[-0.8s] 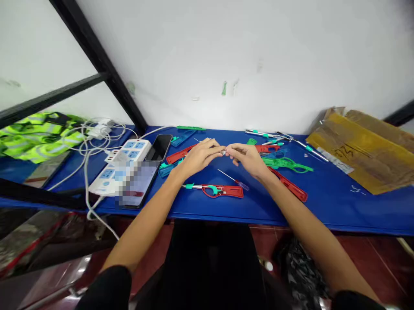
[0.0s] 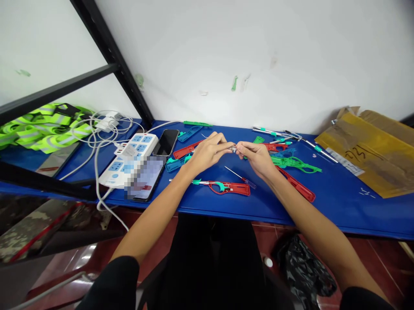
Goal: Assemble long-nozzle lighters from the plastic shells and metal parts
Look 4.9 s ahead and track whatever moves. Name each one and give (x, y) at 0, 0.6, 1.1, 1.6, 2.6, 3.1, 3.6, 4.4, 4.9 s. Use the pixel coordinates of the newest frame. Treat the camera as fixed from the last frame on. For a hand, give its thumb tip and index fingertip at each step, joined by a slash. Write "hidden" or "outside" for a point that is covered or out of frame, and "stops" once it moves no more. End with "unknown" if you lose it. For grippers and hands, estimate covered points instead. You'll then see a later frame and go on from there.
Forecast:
small white lighter part: (234, 149) (235, 147) (240, 139) (240, 140) (233, 148) (232, 182) stops
left hand: (231, 150)/(238, 147) (231, 149)/(237, 142) (240, 154)/(239, 139) (231, 177)/(229, 176) (223, 177)/(223, 180) (227, 179)/(228, 181) (228, 183)/(227, 183) stops
right hand: (236, 146)/(236, 153) (245, 138)/(236, 137) (236, 141)/(233, 146) (244, 138)/(243, 144) (237, 146)/(236, 148) (238, 187)/(235, 183) stops

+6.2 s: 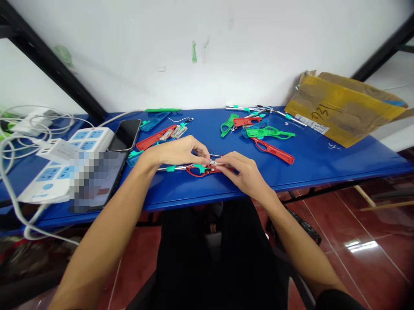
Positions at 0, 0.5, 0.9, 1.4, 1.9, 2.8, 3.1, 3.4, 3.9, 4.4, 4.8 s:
left hand: (209, 165)/(207, 167) (210, 163)/(206, 166) (209, 163)/(204, 167) (209, 163)/(206, 167) (201, 146)/(201, 155) (199, 176)/(200, 168) (199, 175)/(198, 168) (199, 176)/(198, 170) (198, 176)/(206, 169) stops

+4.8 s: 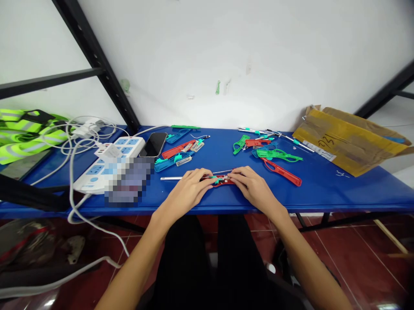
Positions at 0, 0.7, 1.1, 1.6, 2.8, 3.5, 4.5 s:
left hand: (212, 186)/(219, 181) (212, 188)/(219, 181) (212, 187)/(218, 180) (212, 189)/(221, 184) (213, 190)/(221, 183) (214, 190)/(221, 181) (178, 137)/(177, 132)

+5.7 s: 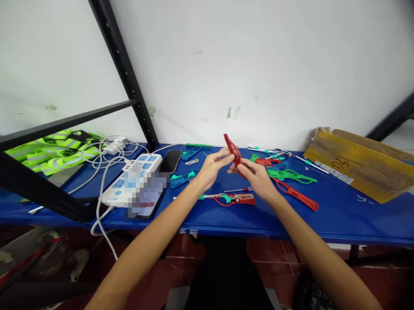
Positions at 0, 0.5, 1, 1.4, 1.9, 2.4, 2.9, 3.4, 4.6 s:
red plastic shell half: (234, 152) (242, 194) stops
left hand: (237, 156)/(240, 156) (211, 197)/(213, 188) (224, 206)/(224, 198) (225, 206)/(226, 198) (224, 205)/(224, 200) (224, 206)/(222, 201) (230, 210)/(225, 197) (229, 210)/(228, 203) (230, 210)/(225, 202)
right hand: (236, 165)/(228, 160) (246, 203)/(243, 191) (246, 203)/(244, 192) (246, 203)/(243, 194) (246, 205)/(243, 195) (245, 205)/(244, 195) (248, 201)/(244, 193) stops

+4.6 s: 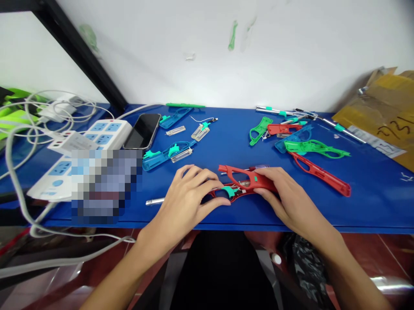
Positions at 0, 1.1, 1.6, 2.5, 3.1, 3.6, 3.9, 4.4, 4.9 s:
red plastic shell half: (250, 180) (236, 190) (237, 189) (235, 189) (235, 189) (235, 189) (237, 187) (237, 188) (238, 192)
left hand: (229, 200)/(223, 188) (203, 193)/(209, 190) (205, 191)/(210, 193) (204, 192)/(208, 189) (202, 191)/(206, 191) (206, 191)/(207, 188) (209, 191)/(212, 183) (209, 188)/(214, 186) (208, 190)/(214, 186)
right hand: (256, 188)/(251, 173) (249, 196)/(236, 180) (248, 195)/(237, 181) (244, 196)/(235, 181) (242, 195)/(235, 182) (245, 195)/(234, 179) (246, 193)/(238, 180) (245, 195)/(235, 180) (245, 198)/(234, 185)

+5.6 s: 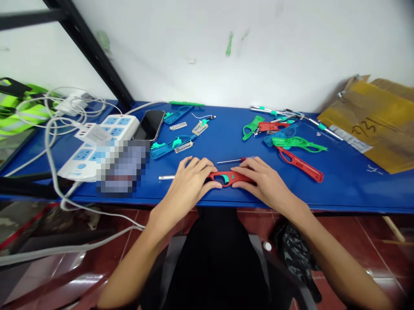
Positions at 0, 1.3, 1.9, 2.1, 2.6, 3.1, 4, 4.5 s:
red lighter body with metal nozzle: (226, 180) (224, 217) (182, 239) (177, 261) (134, 252) (190, 199) (187, 228) (179, 223)
red plastic shell half: (233, 177) (232, 222) (194, 251) (190, 279) (143, 267) (193, 208) (190, 243) (182, 230)
left hand: (221, 183)/(217, 176) (218, 212)/(222, 205) (180, 224)/(183, 235) (157, 250)/(165, 257) (89, 247)/(128, 245) (120, 168)/(171, 155) (180, 203)/(193, 200) (158, 201)/(182, 187)
right hand: (232, 182)/(230, 169) (233, 232)/(237, 227) (208, 250)/(200, 256) (203, 264)/(198, 269) (150, 256)/(153, 266) (201, 213)/(195, 238) (181, 220)/(172, 217) (176, 221)/(174, 225)

